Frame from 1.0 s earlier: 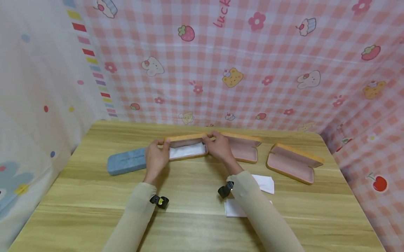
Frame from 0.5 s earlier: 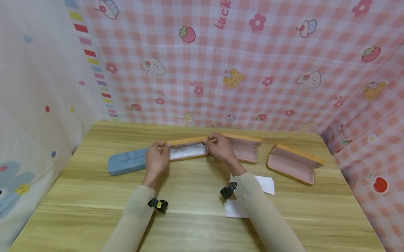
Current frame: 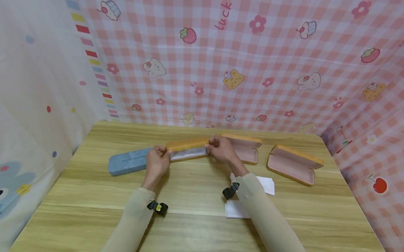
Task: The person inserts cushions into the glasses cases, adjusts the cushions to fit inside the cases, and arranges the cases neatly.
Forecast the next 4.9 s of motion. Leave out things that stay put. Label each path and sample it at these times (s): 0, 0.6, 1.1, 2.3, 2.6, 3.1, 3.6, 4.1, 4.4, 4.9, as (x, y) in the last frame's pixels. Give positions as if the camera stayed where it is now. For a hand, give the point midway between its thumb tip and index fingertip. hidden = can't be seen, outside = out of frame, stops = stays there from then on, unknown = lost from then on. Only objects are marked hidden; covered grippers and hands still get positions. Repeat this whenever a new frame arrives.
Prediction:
left hand: (170, 150) (171, 154) (170, 155) (170, 156) (170, 151) (169, 151) (186, 159) (198, 163) (202, 162) (212, 163)
right hand: (205, 144) (205, 148) (205, 151) (204, 154) (203, 150) (204, 150) (213, 152) (229, 155) (241, 156) (259, 157)

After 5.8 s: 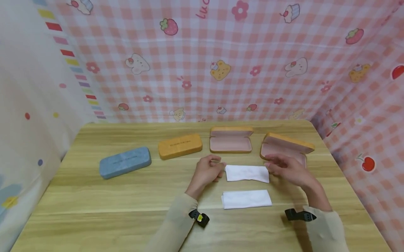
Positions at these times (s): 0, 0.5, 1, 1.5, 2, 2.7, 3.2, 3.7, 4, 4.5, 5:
folded white cloth cushion: (247, 173) (247, 173) (248, 172) (248, 173) (249, 174) (249, 174) (247, 170) (247, 169) (246, 168) (244, 165) (244, 163)
left hand: (221, 159) (223, 164) (224, 167) (225, 168) (225, 170) (225, 169) (223, 165) (222, 163) (222, 162) (219, 160) (221, 159)
right hand: (261, 159) (262, 164) (262, 167) (262, 170) (262, 169) (263, 167) (261, 166) (260, 164) (258, 161) (256, 160) (254, 159)

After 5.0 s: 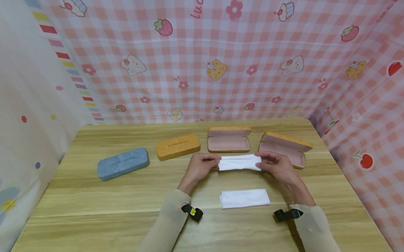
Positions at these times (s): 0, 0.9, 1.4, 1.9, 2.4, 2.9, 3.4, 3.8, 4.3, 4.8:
folded white cloth cushion: (239, 162) (235, 156) (232, 152) (231, 150) (231, 146) stops
left hand: (218, 159) (215, 155) (213, 150) (213, 149) (213, 146) (212, 142) (212, 142) (212, 142) (213, 143) (218, 147)
right hand: (252, 158) (248, 153) (246, 149) (245, 147) (244, 144) (243, 141) (242, 140) (241, 140) (244, 141) (241, 145)

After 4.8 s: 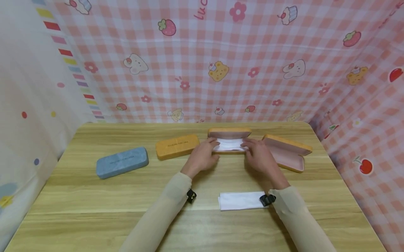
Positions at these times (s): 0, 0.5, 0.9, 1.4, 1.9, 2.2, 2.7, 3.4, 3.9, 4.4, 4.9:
left hand: (218, 149) (215, 146) (210, 134) (210, 129) (210, 129) (210, 131) (210, 136) (209, 145) (210, 147) (210, 142) (211, 152)
right hand: (241, 147) (241, 145) (245, 137) (245, 131) (246, 132) (245, 135) (245, 139) (244, 147) (245, 149) (244, 148) (247, 151)

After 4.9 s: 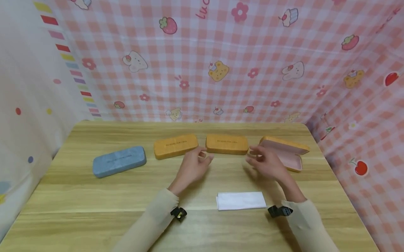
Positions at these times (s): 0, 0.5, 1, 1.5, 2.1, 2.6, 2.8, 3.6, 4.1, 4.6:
folded white cloth cushion: (241, 201) (241, 201) (241, 201) (241, 201) (242, 200) (242, 201) (242, 200) (243, 197) (240, 195) (241, 188)
left hand: (209, 151) (210, 170) (213, 182) (214, 191) (218, 192) (218, 195) (218, 195) (219, 192) (218, 186) (218, 184)
right hand: (245, 151) (250, 161) (254, 171) (255, 186) (256, 191) (256, 191) (257, 192) (258, 188) (255, 188) (256, 181)

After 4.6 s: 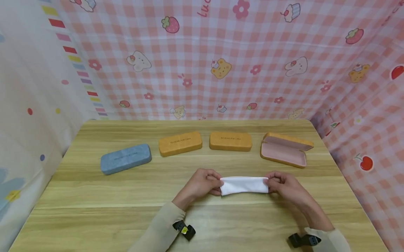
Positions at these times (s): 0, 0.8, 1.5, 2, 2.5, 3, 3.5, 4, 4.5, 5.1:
folded white cloth cushion: (244, 185) (244, 175) (251, 169) (258, 164) (264, 158) (273, 152) (279, 151) (283, 152) (286, 154) (286, 155)
left hand: (222, 180) (221, 167) (228, 161) (235, 155) (241, 149) (249, 144) (255, 143) (260, 142) (262, 144) (263, 146)
right hand: (260, 177) (261, 168) (267, 165) (274, 161) (279, 155) (287, 150) (293, 149) (297, 151) (299, 153) (299, 155)

